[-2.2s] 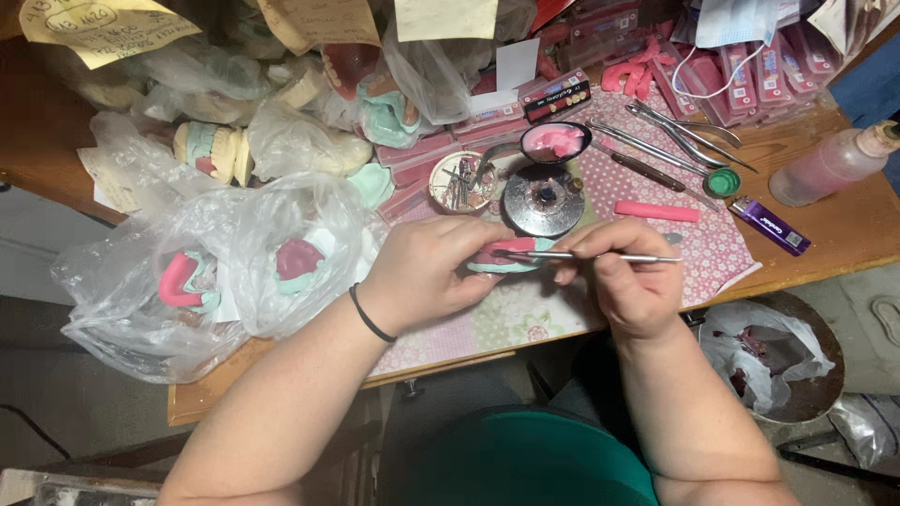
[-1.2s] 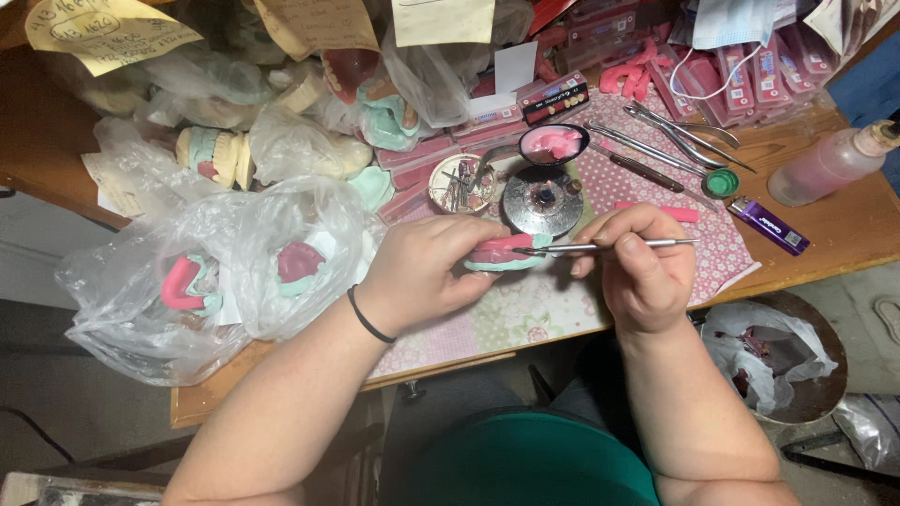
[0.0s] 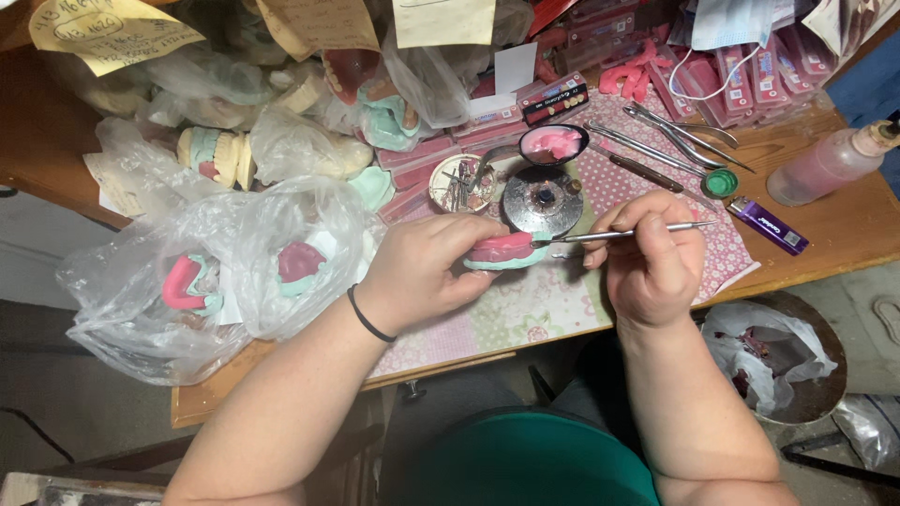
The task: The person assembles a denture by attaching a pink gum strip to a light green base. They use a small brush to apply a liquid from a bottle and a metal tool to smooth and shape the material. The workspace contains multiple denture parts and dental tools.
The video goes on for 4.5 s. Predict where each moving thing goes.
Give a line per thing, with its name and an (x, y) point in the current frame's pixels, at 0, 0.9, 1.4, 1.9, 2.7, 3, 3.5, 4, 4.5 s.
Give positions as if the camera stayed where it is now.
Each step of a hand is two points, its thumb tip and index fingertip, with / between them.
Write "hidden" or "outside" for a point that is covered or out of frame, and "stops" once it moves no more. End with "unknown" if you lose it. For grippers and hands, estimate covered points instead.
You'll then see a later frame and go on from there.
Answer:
light green dental cast with pink wax rim: (506, 252) (505, 251) (496, 254) stops
slim metal wax spatula: (622, 233) (622, 188) (581, 256) (591, 248) (614, 185) (623, 204) (592, 256) (621, 209) (618, 198)
left hand: (490, 269)/(500, 235) (484, 269)/(502, 234) (484, 270)/(505, 234) (489, 272)/(506, 235) (498, 275)/(506, 239) (500, 278)/(505, 239) stops
right hand: (651, 215)/(622, 227) (634, 179)/(618, 174) (596, 258)/(575, 254) (609, 241)/(588, 244) (624, 177)/(610, 173) (648, 204)/(620, 192) (607, 255)/(585, 254) (665, 199)/(624, 202) (642, 187)/(613, 189)

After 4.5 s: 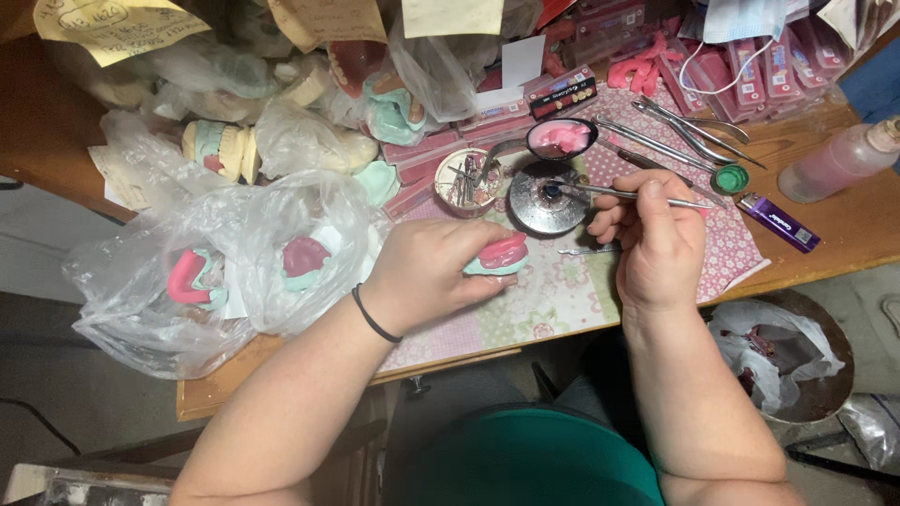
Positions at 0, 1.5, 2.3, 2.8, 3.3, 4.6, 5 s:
light green dental cast with pink wax rim: (498, 254) (497, 254) (503, 249) (505, 248) (522, 264) (511, 246) (469, 193)
slim metal wax spatula: (627, 194) (578, 270) (613, 230) (622, 223) (584, 212) (589, 219) (624, 201)
left hand: (510, 276)/(507, 234) (513, 279)/(508, 236) (513, 278)/(509, 231) (513, 275)/(510, 228) (519, 295)/(516, 240) (512, 285)/(511, 194) (474, 233)/(445, 151)
right hand: (652, 182)/(622, 185) (585, 278)/(561, 271) (645, 215)/(613, 223) (654, 210)/(622, 216) (533, 298)/(557, 231) (540, 263)/(547, 244) (620, 204)/(618, 184)

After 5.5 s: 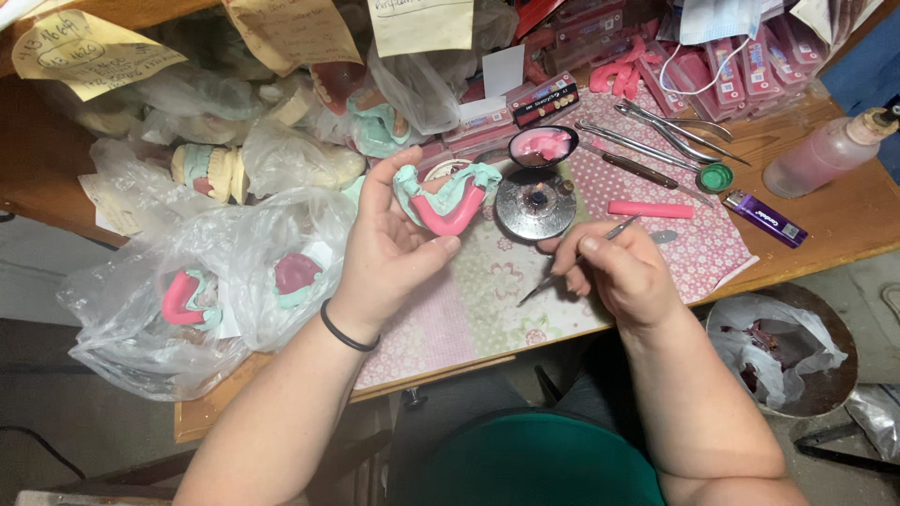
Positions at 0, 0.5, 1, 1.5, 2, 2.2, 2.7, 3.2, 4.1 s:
light green dental cast with pink wax rim: (446, 200) (453, 204) (472, 222) (480, 231) stops
slim metal wax spatula: (578, 260) (592, 242) (608, 181) (602, 187) stops
left hand: (458, 243)/(412, 151) (465, 248)/(428, 154) (473, 269)/(455, 180) (473, 270)/(479, 201) (478, 270)/(472, 195) stops
right hand: (582, 243)/(554, 265) (599, 224)/(569, 243) (609, 171)/(587, 164) (616, 180)/(596, 175) stops

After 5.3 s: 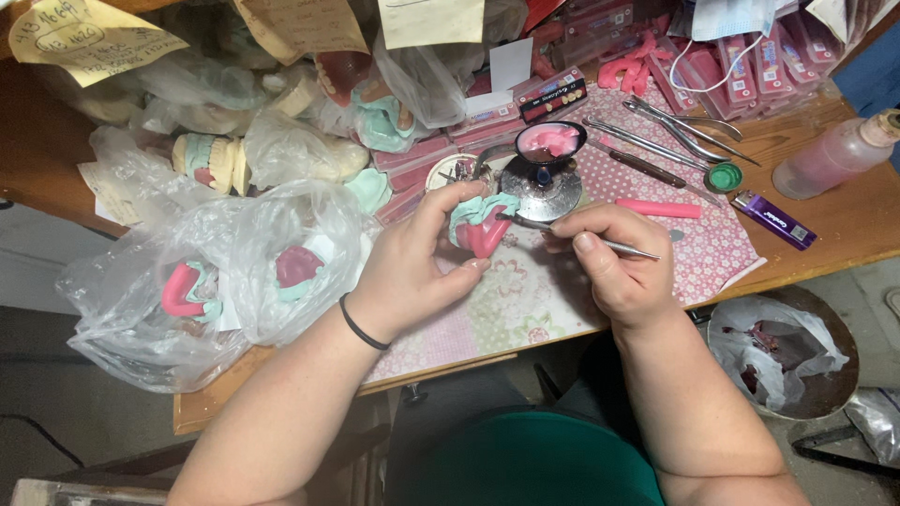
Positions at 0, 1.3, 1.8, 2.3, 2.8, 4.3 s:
slim metal wax spatula: (579, 236) (574, 248) (579, 239) (571, 251) (569, 252) (621, 179)
right hand: (573, 238)/(553, 235) (572, 250)/(551, 248) (579, 240)/(557, 239) (570, 252)/(549, 250) (570, 252)/(549, 250) (627, 175)/(616, 171)

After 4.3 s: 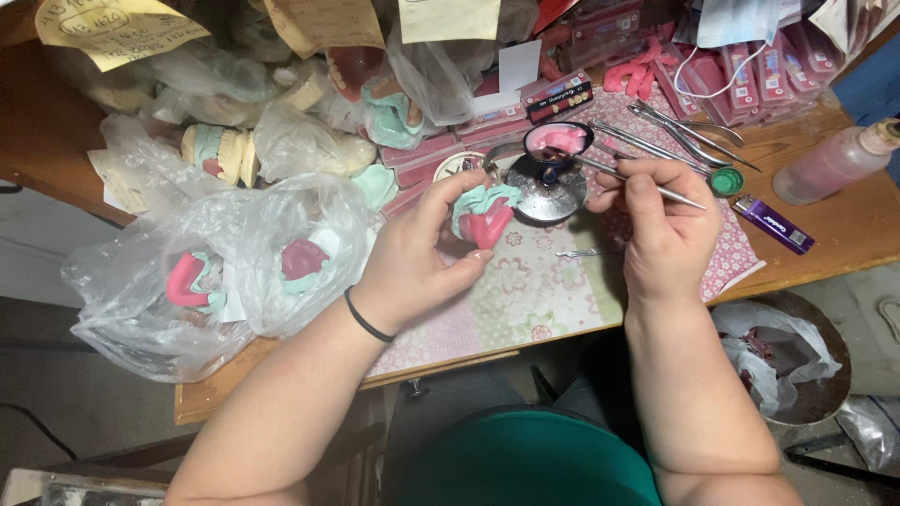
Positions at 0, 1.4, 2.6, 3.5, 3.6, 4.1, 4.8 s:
light green dental cast with pink wax rim: (484, 216) (488, 218) (489, 217) (488, 216) (486, 216) (485, 215) (500, 229)
slim metal wax spatula: (629, 179) (617, 181) (620, 189) (589, 228) (618, 198) (620, 191) (589, 227)
left hand: (484, 257)/(475, 181) (487, 259)/(482, 184) (487, 259)/(482, 182) (481, 257)/(486, 187) (479, 256)/(484, 185) (482, 255)/(482, 183) (479, 263)/(503, 200)
right hand: (634, 175)/(623, 171) (635, 182)/(619, 169) (633, 194)/(616, 184) (588, 229)/(569, 224) (627, 201)/(606, 195) (633, 190)/(617, 185) (595, 223)/(584, 219)

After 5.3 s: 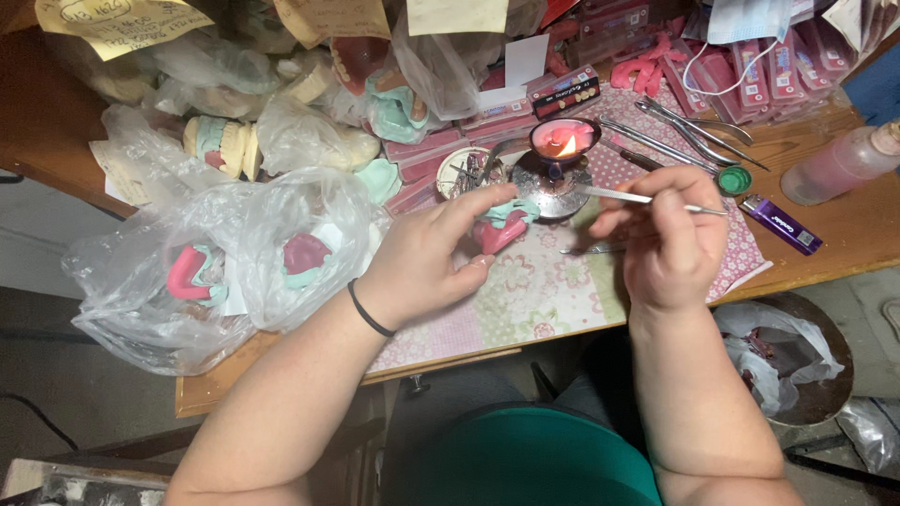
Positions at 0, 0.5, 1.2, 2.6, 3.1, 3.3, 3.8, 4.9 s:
slim metal wax spatula: (640, 198) (631, 188) (583, 230) (643, 192) (586, 229) (578, 236) (600, 224) (622, 215)
left hand: (482, 261)/(506, 193) (487, 258)/(492, 179) (482, 263)/(510, 193) (488, 260)/(495, 180) stops
right hand: (666, 195)/(643, 189) (651, 182)/(629, 178) (591, 228)/(576, 228) (663, 190)/(629, 180) (603, 226)/(579, 231) (594, 237)/(572, 239) (616, 222)/(590, 224) (650, 213)/(607, 209)

